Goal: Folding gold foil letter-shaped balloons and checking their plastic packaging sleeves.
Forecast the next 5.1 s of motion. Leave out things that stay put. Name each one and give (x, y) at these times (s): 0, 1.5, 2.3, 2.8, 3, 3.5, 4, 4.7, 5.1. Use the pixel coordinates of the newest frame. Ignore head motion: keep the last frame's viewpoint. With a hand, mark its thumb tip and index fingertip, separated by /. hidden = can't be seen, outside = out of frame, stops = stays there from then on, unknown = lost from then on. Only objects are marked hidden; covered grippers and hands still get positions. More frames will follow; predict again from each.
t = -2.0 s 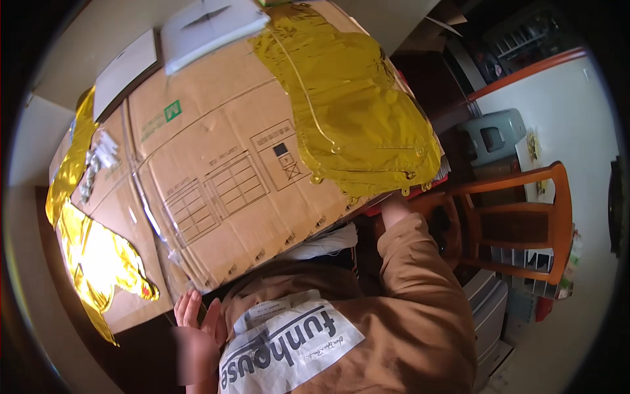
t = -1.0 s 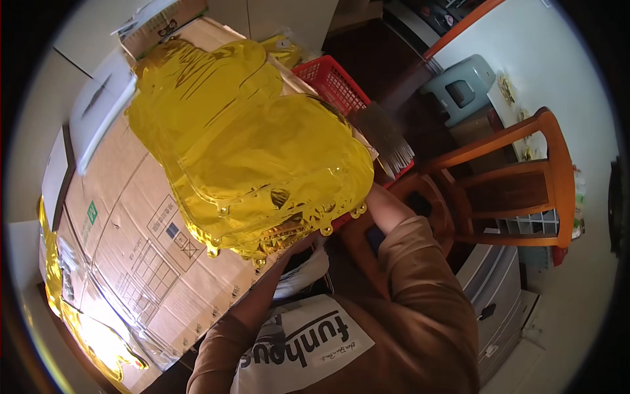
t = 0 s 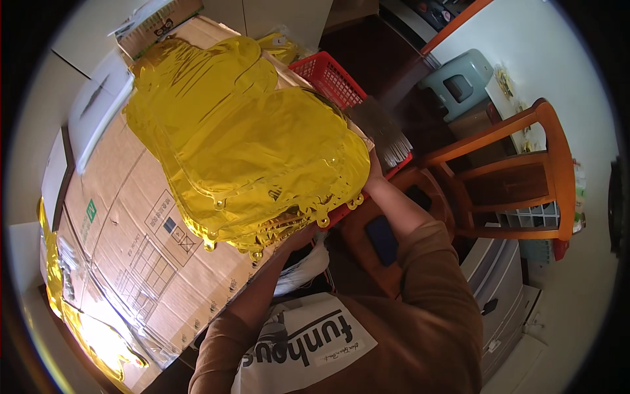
gold foil letter A balloon: (96, 338) (91, 351) (92, 360) (89, 352) (84, 354) (90, 343) (79, 347) hidden (104, 285)
left hand: (317, 227)/(320, 209) (147, 354)/(136, 346) (135, 351)/(133, 349) (114, 359)/(90, 364) (123, 336)/(89, 320) (92, 350)/(92, 346) (85, 361)/(86, 357) (90, 381)/(88, 382) (148, 337)/(120, 295)
right hand: (340, 165)/(341, 144) (129, 322)/(122, 323) (146, 354)/(136, 353) (155, 350)/(136, 340) (155, 349)/(134, 336) (136, 345)/(121, 326) (110, 319)/(94, 304) (68, 328)/(70, 303) (116, 192)/(117, 184)

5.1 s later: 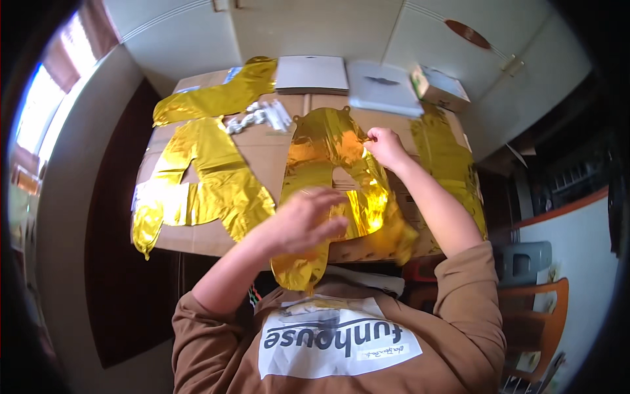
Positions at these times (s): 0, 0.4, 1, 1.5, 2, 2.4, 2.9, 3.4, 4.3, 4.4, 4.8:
gold foil letter A balloon: (330, 172) (311, 200) stops
gold foil curved letter balloon: (448, 167) (448, 167) (434, 177) (531, 189) (454, 163) (370, 189) (353, 185) stops
left hand: (343, 229)/(342, 191) (302, 202)/(311, 167) (408, 145)/(409, 136) (422, 157)/(420, 140) (451, 194)/(454, 183) (259, 146)/(263, 147) (268, 90)/(261, 90) (251, 81)/(252, 83) (258, 92)/(256, 90) (258, 86)/(254, 87) (252, 83)/(250, 86)
right hand: (360, 143)/(362, 140) (402, 145)/(406, 136) (428, 127)/(432, 129) (553, 188)/(551, 177) (446, 101)/(444, 103) (356, 125)/(363, 128) (304, 86)/(311, 90) (255, 79)/(266, 80) (271, 85)/(268, 86) (271, 78)/(270, 80) (255, 79)/(266, 82)

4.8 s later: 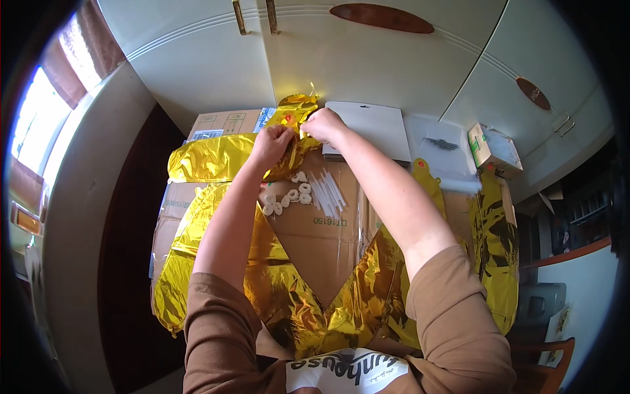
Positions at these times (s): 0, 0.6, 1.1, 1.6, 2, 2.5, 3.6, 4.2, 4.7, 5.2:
gold foil letter L balloon: (246, 153) (246, 153) (198, 109) (82, 143) (428, 267) (461, 300) (428, 284) (430, 278) (415, 270) (412, 266)
left hand: (293, 134)/(290, 135) (286, 132)/(282, 134) (175, 99)/(173, 100) (60, 131)/(65, 119) (421, 285)/(422, 235) (438, 331)/(437, 290) (399, 214)/(383, 177) (417, 248)/(421, 229) stops
right hand: (297, 129)/(309, 133) (301, 119)/(311, 129) (299, 160)/(295, 151) (267, 132)/(276, 86) (427, 294)/(407, 152) (530, 256)/(537, 247) (437, 329)/(438, 326) (436, 329)/(434, 328) (453, 288)/(451, 279) (429, 191)/(424, 178)

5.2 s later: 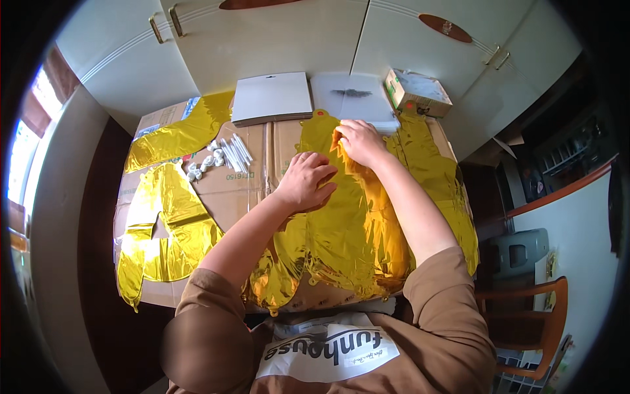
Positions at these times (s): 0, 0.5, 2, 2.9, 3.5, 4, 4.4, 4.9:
gold foil letter L balloon: (340, 212) (343, 211) (329, 217) (340, 209) (341, 207) (335, 211) (336, 215) (342, 229)
left hand: (333, 186)/(334, 170) (334, 185)/(335, 167) (295, 231)/(291, 207) (318, 243)/(317, 219) (317, 241)/(316, 216) (303, 224)/(303, 208) (309, 229)/(308, 212) (293, 242)/(296, 220)
right hand: (344, 137)/(339, 128) (347, 134)/(342, 124) (358, 219)/(358, 200) (323, 132)/(324, 126) (325, 130)/(324, 124) (325, 129)/(327, 120) (322, 132)/(322, 123) (369, 157)/(373, 138)

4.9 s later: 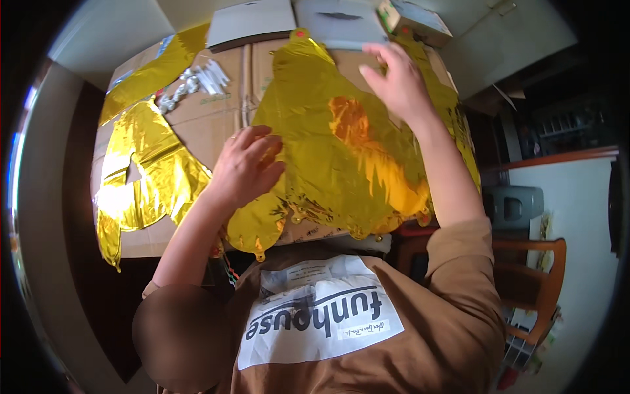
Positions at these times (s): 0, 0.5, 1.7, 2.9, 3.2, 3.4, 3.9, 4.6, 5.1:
gold foil letter L balloon: (325, 143) (325, 143) (325, 143) (337, 147) (337, 147) stops
left hand: (277, 164)/(280, 138) (282, 182)/(291, 160) (290, 178)/(297, 156) (301, 180)/(307, 155) (300, 180)/(305, 152) (296, 184)/(297, 156) (294, 188)/(294, 157) (283, 178)/(283, 160) (309, 168)/(313, 150)
right hand: (363, 70)/(368, 51) (399, 224)/(383, 230) (406, 222)/(419, 213) (403, 205)/(426, 189) (405, 205)/(428, 191) (406, 205)/(428, 191) (400, 205)/(422, 190) stops

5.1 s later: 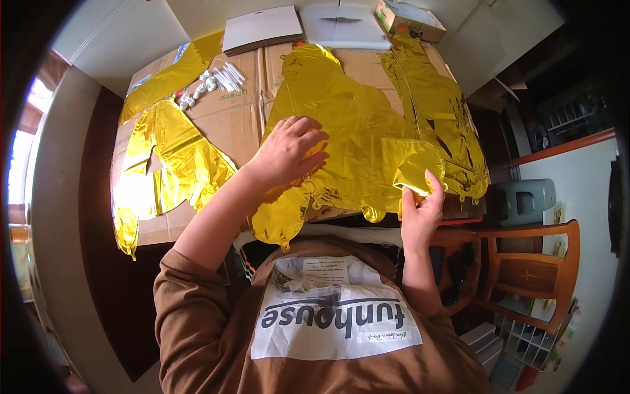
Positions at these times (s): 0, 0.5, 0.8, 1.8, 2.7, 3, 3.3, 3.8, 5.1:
left hand: (320, 153)/(323, 137) (319, 163)/(323, 143) (319, 162)/(324, 142) (320, 164)/(321, 146) (325, 166)/(326, 145) (325, 167)/(327, 144) (314, 152)/(314, 135) (280, 156)/(279, 138) (321, 168)/(324, 151)

